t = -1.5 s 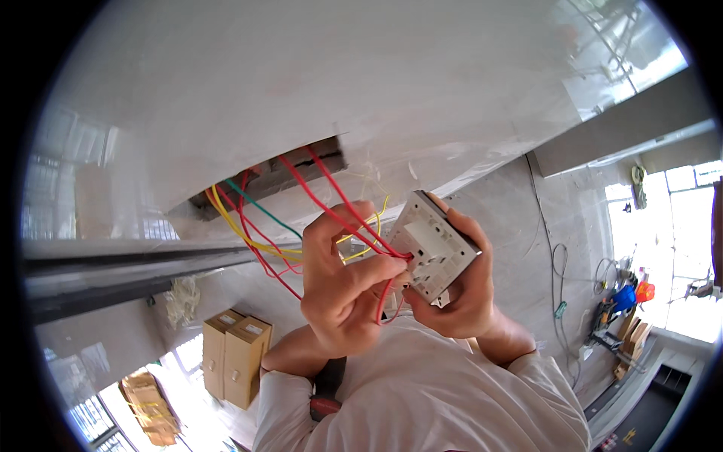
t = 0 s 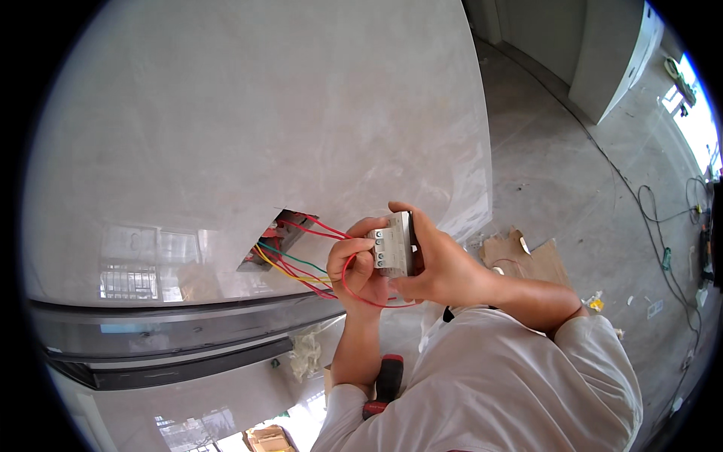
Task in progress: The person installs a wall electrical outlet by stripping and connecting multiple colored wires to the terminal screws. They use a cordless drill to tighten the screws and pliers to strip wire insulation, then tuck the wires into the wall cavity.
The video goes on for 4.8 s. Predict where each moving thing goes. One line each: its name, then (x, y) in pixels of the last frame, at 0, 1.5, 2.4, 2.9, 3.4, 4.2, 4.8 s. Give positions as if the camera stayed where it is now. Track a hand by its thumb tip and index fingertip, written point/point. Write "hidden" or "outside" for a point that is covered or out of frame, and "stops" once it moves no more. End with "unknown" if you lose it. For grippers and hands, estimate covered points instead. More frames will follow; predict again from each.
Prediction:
white square wall outlet module: (393, 244) (384, 249) (383, 252) (377, 251) (375, 254) (377, 256) (368, 261)
black and red cordless drill: (384, 390) (504, 284) (474, 272) (465, 265) (460, 268) (452, 272) (450, 259)
pair of red supply wires: (320, 228) (312, 227) (312, 230) (306, 230) (306, 232) (313, 232) (302, 230)
left hand: (362, 259)/(368, 246) (373, 249)/(372, 246) (373, 257)/(371, 254) (371, 258)/(365, 255) (369, 261)/(365, 257) (370, 260)/(369, 256) (365, 280)/(347, 245)
right hand: (396, 281)/(394, 208) (497, 316)/(491, 298) (480, 310)/(465, 283) (471, 315)/(466, 288) (471, 318)/(466, 287) (466, 315)/(462, 291) (470, 309)/(466, 280)

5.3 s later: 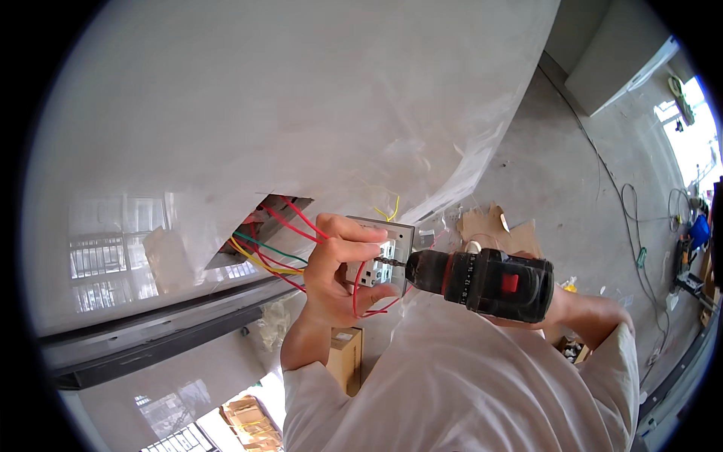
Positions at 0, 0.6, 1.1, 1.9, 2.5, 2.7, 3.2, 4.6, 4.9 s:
white square wall outlet module: (381, 255) (374, 249) (371, 253) (391, 253) (396, 271) (404, 271) (410, 263) (378, 238) (378, 238)
black and red cordless drill: (486, 281) (484, 278) (481, 267) (401, 376) (375, 438) stops
red jumper wire: (355, 299) (354, 295) (352, 298) (353, 288) (346, 312) (345, 304) (347, 301) (350, 275) (367, 278)
pair of red supply wires: (297, 220) (290, 224) (288, 227) (315, 212) (304, 232) (310, 226) (312, 223) (319, 223) (319, 223)
left hand: (405, 298)/(378, 253) (402, 282)/(372, 249) (399, 284)/(367, 258) (372, 254)/(384, 227) (355, 280)/(341, 257) (369, 275)/(344, 255) (360, 272)/(345, 252) (352, 281)/(342, 267) (370, 282)/(358, 268)
right hand: (486, 319)/(487, 296) (478, 317)/(472, 292) (476, 315)/(469, 288) (428, 371)/(398, 354) (446, 364)/(428, 348) (403, 317)/(416, 235) (393, 289)/(400, 241) (498, 284)/(497, 280) (517, 261)/(517, 259)

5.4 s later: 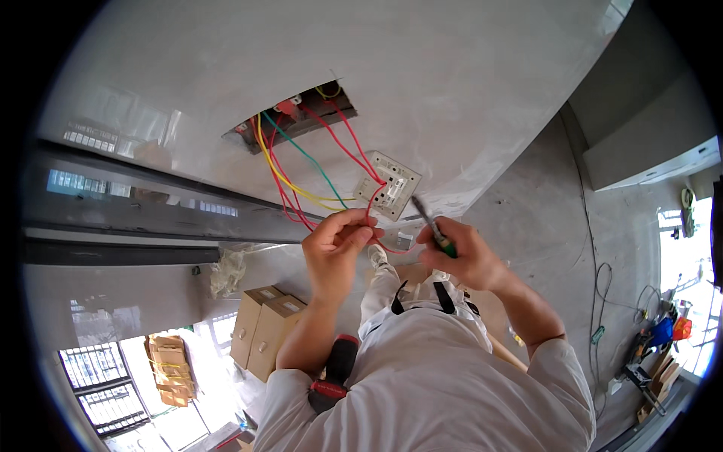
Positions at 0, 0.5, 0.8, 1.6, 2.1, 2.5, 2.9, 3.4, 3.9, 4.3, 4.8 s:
white square wall outlet module: (387, 185) (387, 185) (387, 185) (387, 185) (387, 185) (401, 182) (417, 192) (423, 181) stops
green-handled cutting pliers: (435, 229) (401, 217) (397, 219) (394, 220) (439, 198) (430, 181) (467, 203) (436, 206) (433, 201) (427, 201) (433, 208)
red jumper wire: (369, 226) (375, 227) (375, 224) (375, 215) (371, 208) (383, 206) (415, 184) (423, 182) (420, 183) stops
left hand: (366, 227)/(364, 211) (371, 231)/(372, 208) (370, 233)/(371, 208) (367, 229)/(373, 204) (360, 219)/(382, 194) (370, 212)/(391, 203) (409, 185)/(404, 183) (413, 184)/(414, 184) (411, 186)/(415, 193) (410, 186)/(412, 191) (429, 200)/(411, 197)
right hand: (429, 253)/(428, 236) (440, 229)/(425, 196) (439, 232)/(422, 196) (432, 228)/(430, 216) (421, 217)/(428, 209) (412, 202)/(423, 203) (452, 216)/(460, 201) (446, 236)/(465, 190) (443, 227)/(457, 186) (442, 220)/(447, 192) (433, 227)/(440, 205)

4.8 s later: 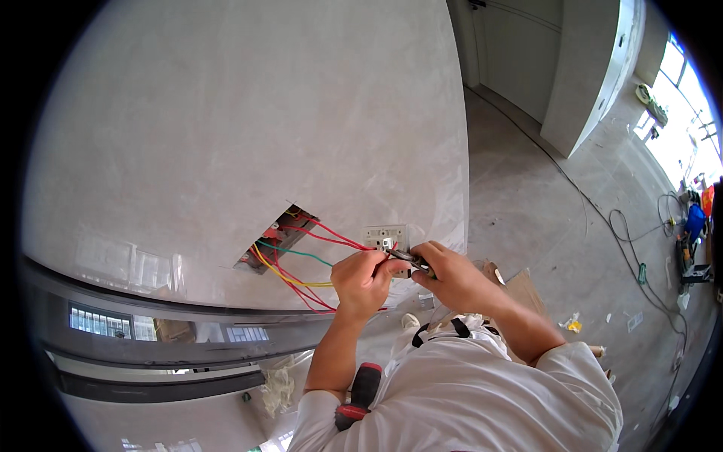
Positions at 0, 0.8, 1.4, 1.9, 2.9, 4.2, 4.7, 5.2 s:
white square wall outlet module: (386, 244) (388, 247) (383, 241) (388, 245) (388, 257) (380, 252) (374, 255) (385, 257)
green-handled cutting pliers: (410, 260) (462, 220) (410, 247) (415, 240) (417, 235) (426, 226) (431, 228) (430, 230)
red jumper wire: (387, 250) (392, 252) (392, 254) (389, 258) (378, 268) (371, 259) (374, 260) (376, 266)
left hand: (402, 256)/(386, 260) (388, 261)/(388, 254) (390, 266)/(390, 256) (386, 270)/(386, 258) (374, 275)/(378, 267) (368, 269)/(364, 262) (370, 279)/(367, 267) (375, 282)/(364, 265)
right hand: (416, 275)/(414, 255) (452, 239)/(452, 239) (408, 253)/(411, 245) (406, 259)/(399, 255) (404, 257)/(406, 232) (407, 252)/(402, 231) stops

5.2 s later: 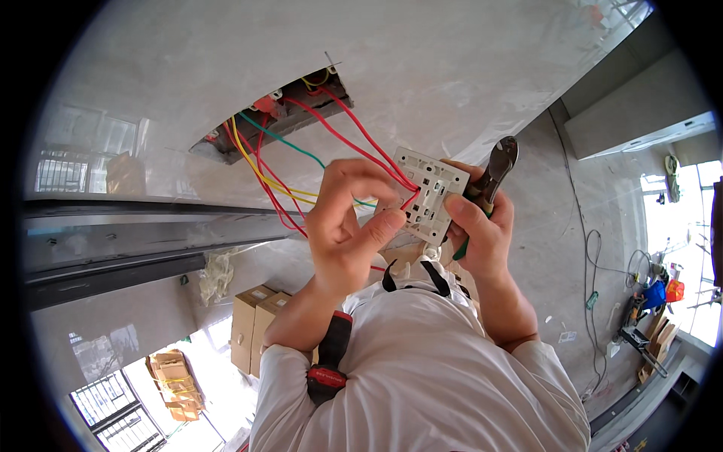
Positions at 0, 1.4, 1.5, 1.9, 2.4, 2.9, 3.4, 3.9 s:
white square wall outlet module: (428, 195) (407, 203) (415, 202) (405, 206) (416, 191) (406, 198) (412, 199) (414, 196)
black and red cordless drill: (330, 360) (330, 360) (330, 360) (330, 360) (343, 373) (514, 300) (497, 264) (501, 260)
green-handled cutting pliers: (490, 183) (463, 287) (466, 274) (478, 208) stops
red jumper wire: (409, 201) (382, 195) (392, 192) (382, 200) (396, 186) (391, 196) (389, 203) (391, 204)
left hand: (399, 221)/(392, 193) (365, 203)/(392, 159) (371, 202)/(396, 160) (365, 210)/(386, 166) (383, 199)/(401, 154) (375, 215)/(396, 169) (377, 220)/(398, 181) (373, 222)/(399, 180)
right hand: (454, 198)/(443, 168) (450, 290)/(444, 281) (449, 288)/(442, 281) (448, 288)/(440, 275) (356, 364)/(324, 357) (472, 318)/(471, 283) (466, 300)/(460, 273) (470, 300)/(461, 272)

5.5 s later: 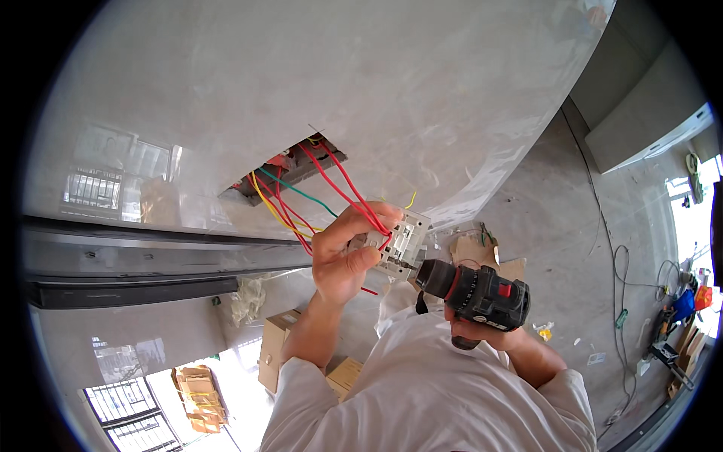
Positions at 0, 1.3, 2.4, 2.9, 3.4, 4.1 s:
white square wall outlet module: (399, 243) (388, 246) (391, 235) (399, 212) stops
black and red cordless drill: (477, 295) (468, 310) (508, 295) (516, 285) (460, 324) (466, 335)
red jumper wire: (383, 244) (368, 251) (381, 230) (387, 224) (394, 218) (394, 218)
pair of red supply wires: (341, 185) (337, 188) (355, 176) stops
left hand: (373, 259)/(390, 226) (391, 283)/(383, 228) (379, 220)/(388, 211) (392, 257)/(373, 227) (391, 329)/(391, 321) (377, 345)/(376, 336)
right hand: (455, 328)/(450, 304) (457, 332)/(449, 302) (486, 316)/(486, 296) (503, 305)/(506, 288) (459, 339)/(469, 325) (465, 354)/(477, 336)

